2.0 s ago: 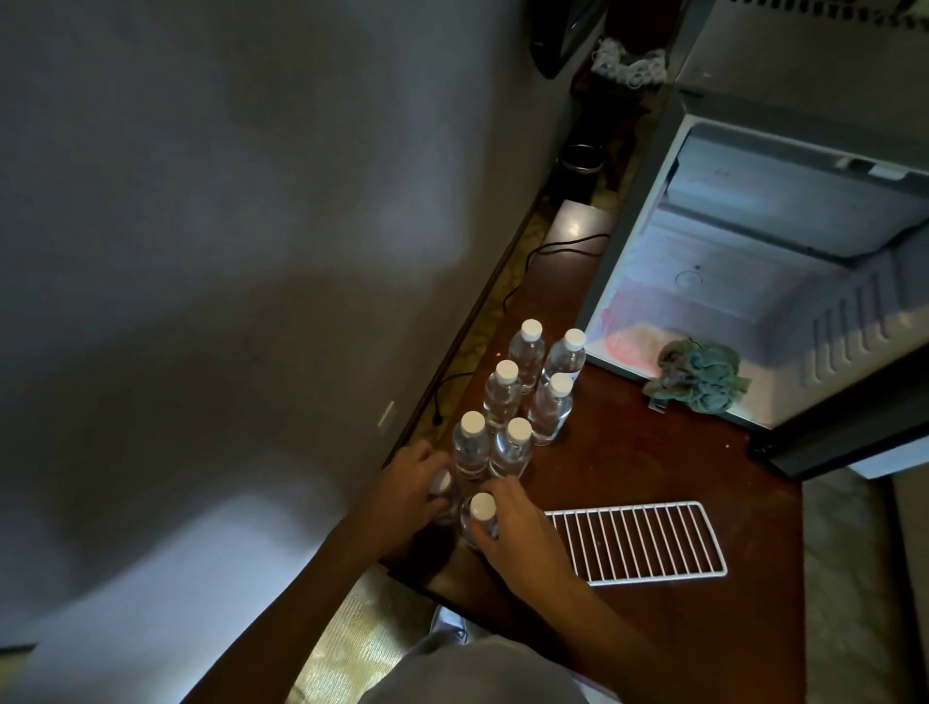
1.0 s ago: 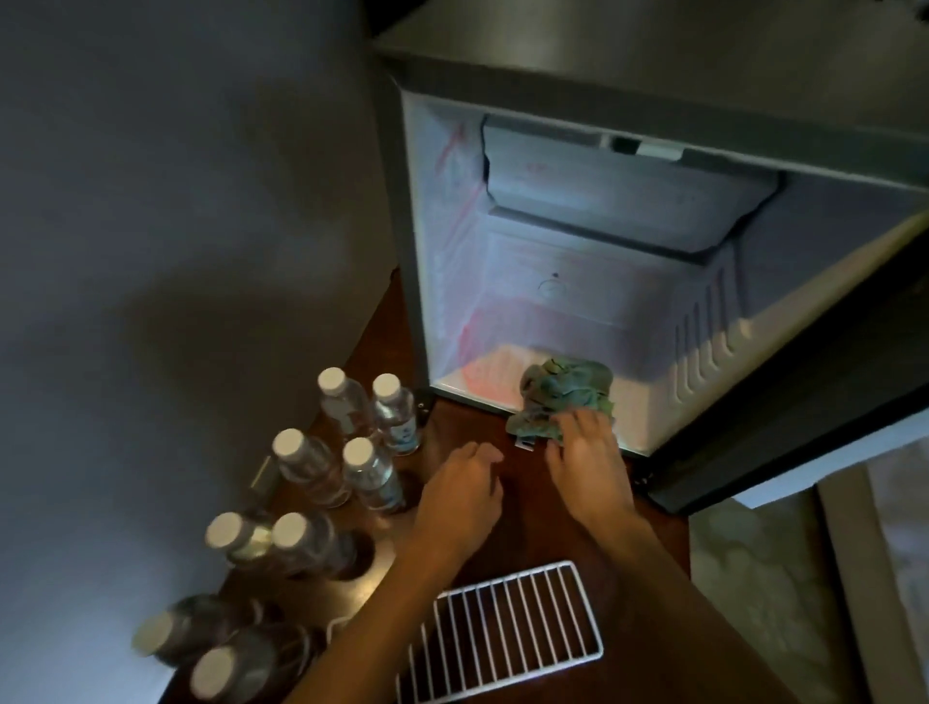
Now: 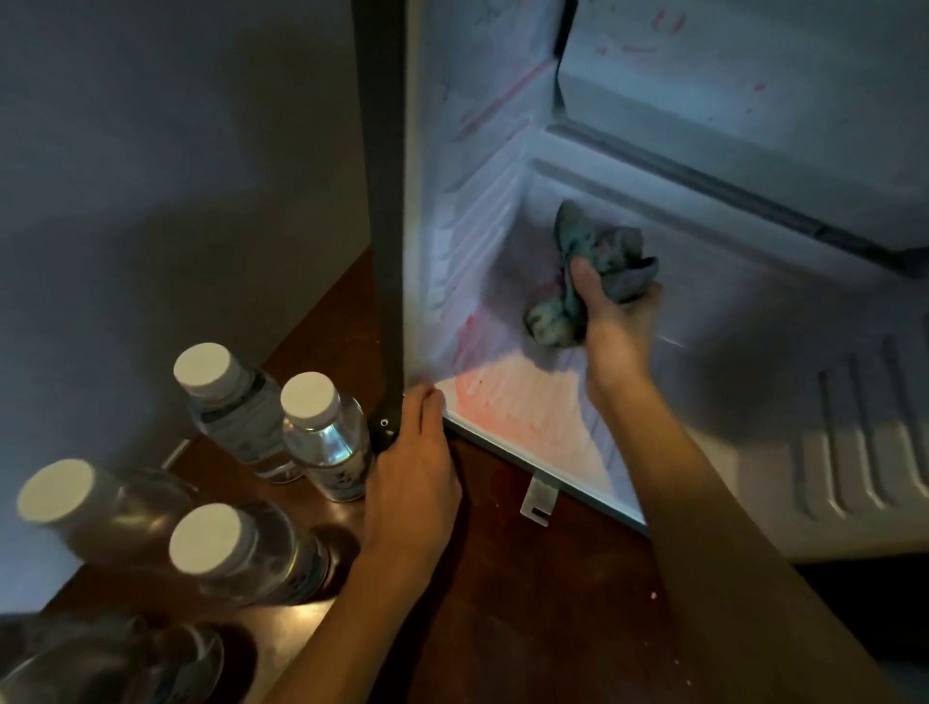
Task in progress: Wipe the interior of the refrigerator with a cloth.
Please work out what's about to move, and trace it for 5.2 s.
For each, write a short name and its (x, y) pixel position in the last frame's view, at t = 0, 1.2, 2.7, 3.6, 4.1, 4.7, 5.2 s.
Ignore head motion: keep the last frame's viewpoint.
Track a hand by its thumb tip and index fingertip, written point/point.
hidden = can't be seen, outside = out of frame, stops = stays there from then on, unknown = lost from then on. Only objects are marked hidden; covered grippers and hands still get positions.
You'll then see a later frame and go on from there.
green striped cloth: (588, 273) (484, 332) (576, 453) (508, 398) (513, 389) (504, 280) (553, 393)
left hand: (442, 450)/(439, 388) (434, 456)/(435, 378) (431, 446)/(445, 413) (432, 463)/(448, 405) (438, 452)/(446, 410) (441, 461)/(433, 377) (465, 446)/(479, 420)
right hand: (574, 266)/(610, 274) (479, 345)/(499, 301) (591, 472)/(589, 449) (546, 435)/(539, 397) (541, 416)/(541, 393) (491, 300)/(519, 274) (565, 428)/(581, 394)

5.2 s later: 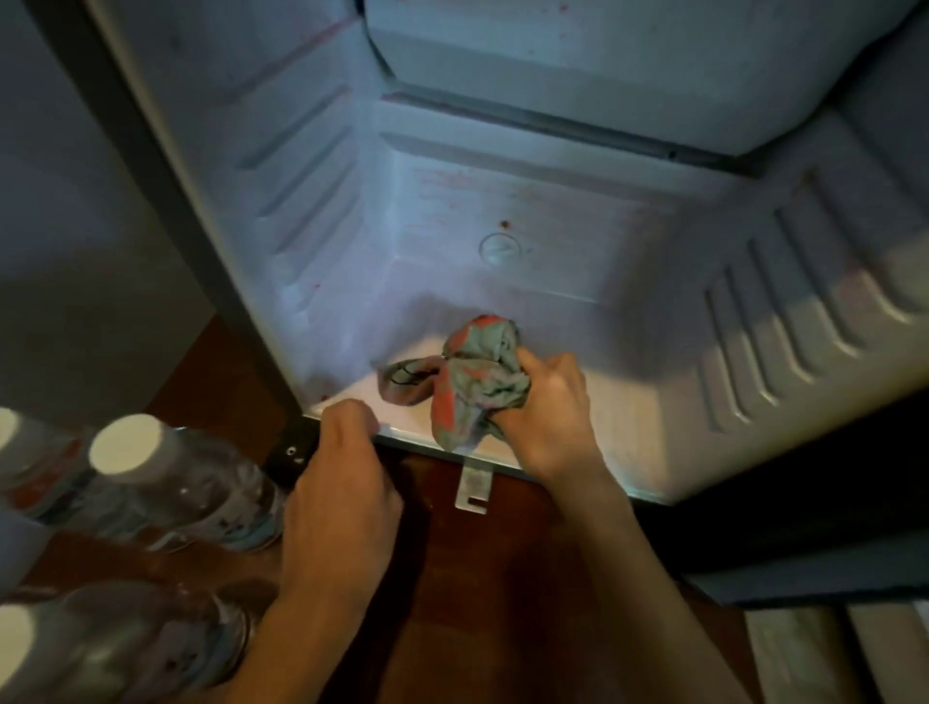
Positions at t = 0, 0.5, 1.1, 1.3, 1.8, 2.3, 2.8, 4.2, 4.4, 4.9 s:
green striped cloth: (472, 377) (583, 405) (603, 419) (583, 435) (548, 494) (653, 532) hidden hidden hidden hidden
left hand: (377, 455)/(382, 423) (546, 462)/(537, 452) (634, 448)/(605, 440) (538, 422)/(524, 424) (500, 385)/(445, 396) (548, 254)/(443, 144) unknown
right hand: (487, 409)/(499, 371) (581, 450)/(634, 411) (602, 491)/(603, 451) (637, 442)/(622, 467) (642, 385)/(653, 426) (815, 279)/(899, 339) unknown

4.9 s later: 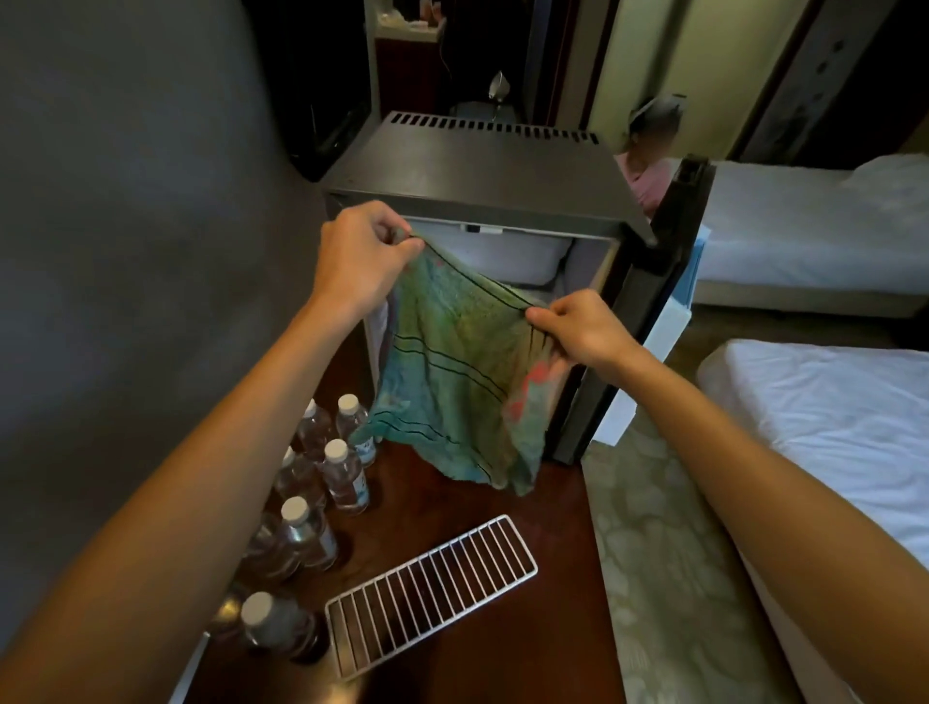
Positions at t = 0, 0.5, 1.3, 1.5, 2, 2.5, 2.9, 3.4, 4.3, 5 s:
green striped cloth: (462, 370) (479, 381) (482, 347) (487, 318) (444, 253) (449, 313) (471, 318) (473, 426) (500, 390) (500, 412)
left hand: (422, 238)/(412, 237) (492, 327)/(484, 321) (517, 266)/(503, 232) (500, 197)/(500, 192) (450, 83)/(443, 81) (472, 319)/(474, 274) (419, 316)/(396, 290) (466, 411)/(458, 406) (526, 390)/(520, 372) (530, 418)/(523, 403)
right hand: (530, 315)/(555, 344) (518, 275)/(511, 275) (520, 180)/(508, 194) (520, 271)/(504, 258) (458, 387)/(447, 334) (503, 270)/(439, 286) (489, 310)/(476, 293) (482, 417)/(486, 411) (526, 431)/(529, 396) (529, 455)/(540, 411)

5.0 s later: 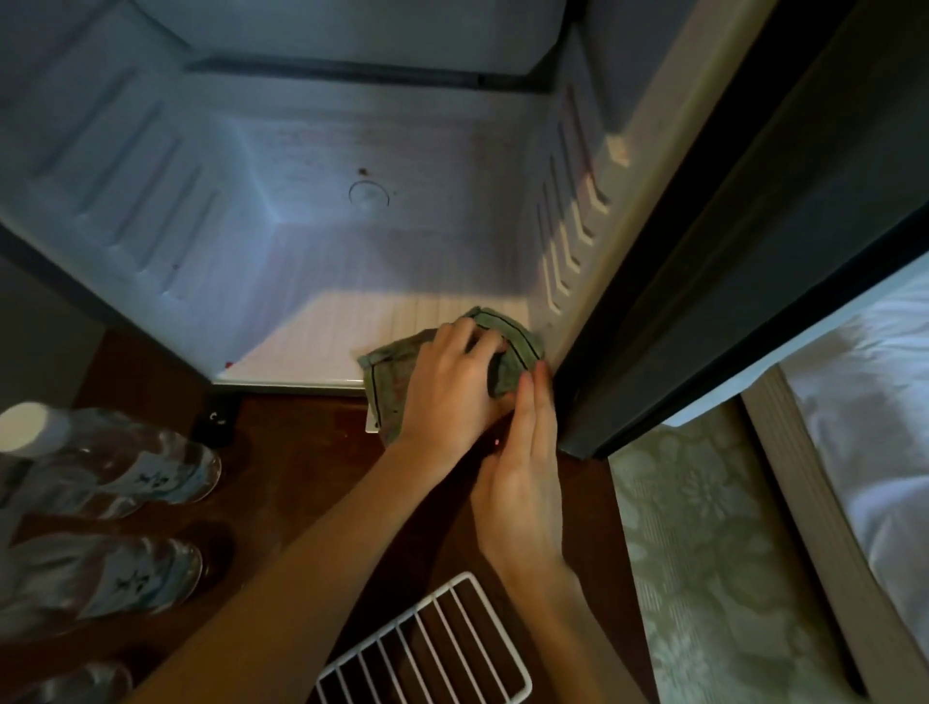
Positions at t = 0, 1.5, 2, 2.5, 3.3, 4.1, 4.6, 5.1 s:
green striped cloth: (450, 370) (452, 353) (456, 290) (445, 362) (448, 342) (457, 290) (385, 350) (316, 368)
left hand: (510, 380)/(496, 349) (519, 338)/(502, 300) (514, 274)/(498, 232) (488, 379)/(490, 344) (490, 343)/(495, 304) (520, 275)/(499, 244) (426, 328)/(406, 295) (346, 341)/(310, 305)

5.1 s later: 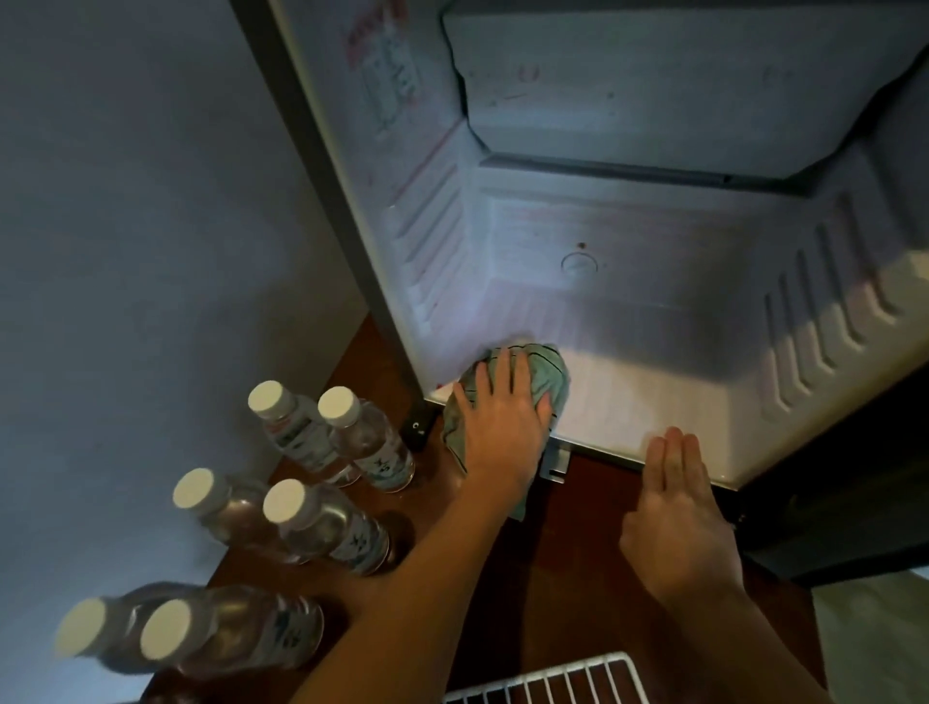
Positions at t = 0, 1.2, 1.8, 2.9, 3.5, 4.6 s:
green striped cloth: (508, 406) (489, 398) (512, 399) (560, 423) (582, 439) (647, 416)
left hand: (541, 389)/(513, 351) (501, 347)/(477, 330) (545, 352)/(518, 332) (595, 390)/(579, 378) (617, 412)/(602, 393) (712, 386)/(700, 362)
right hand: (626, 499)/(666, 431) (655, 539)/(675, 474) (637, 537)/(659, 464) (645, 533)/(662, 454) (646, 538)/(662, 457) (630, 538)/(668, 466)

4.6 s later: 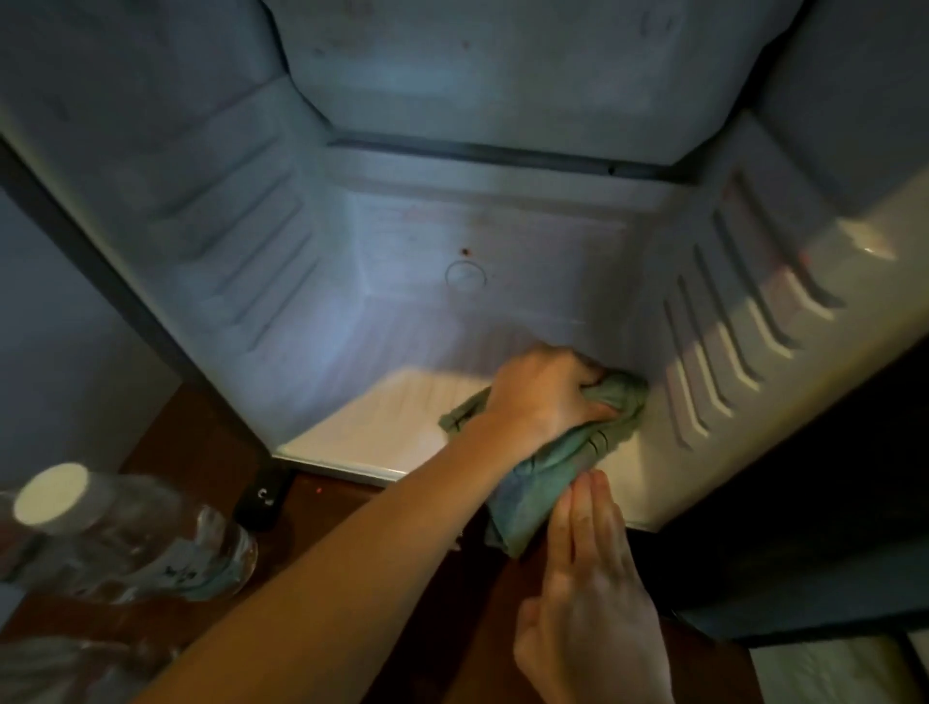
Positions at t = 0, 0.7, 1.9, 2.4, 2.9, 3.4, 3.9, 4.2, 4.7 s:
green striped cloth: (552, 447) (484, 375) (369, 442) (296, 327) outside outside outside outside (97, 36)
left hand: (617, 406)/(602, 378) (483, 317)/(473, 308) (259, 159)/(219, 186) outside unknown
right hand: (541, 615)/(579, 507) (549, 614)/(572, 498) (339, 462)/(341, 404) (340, 202)/(274, 236) outside outside outside outside outside

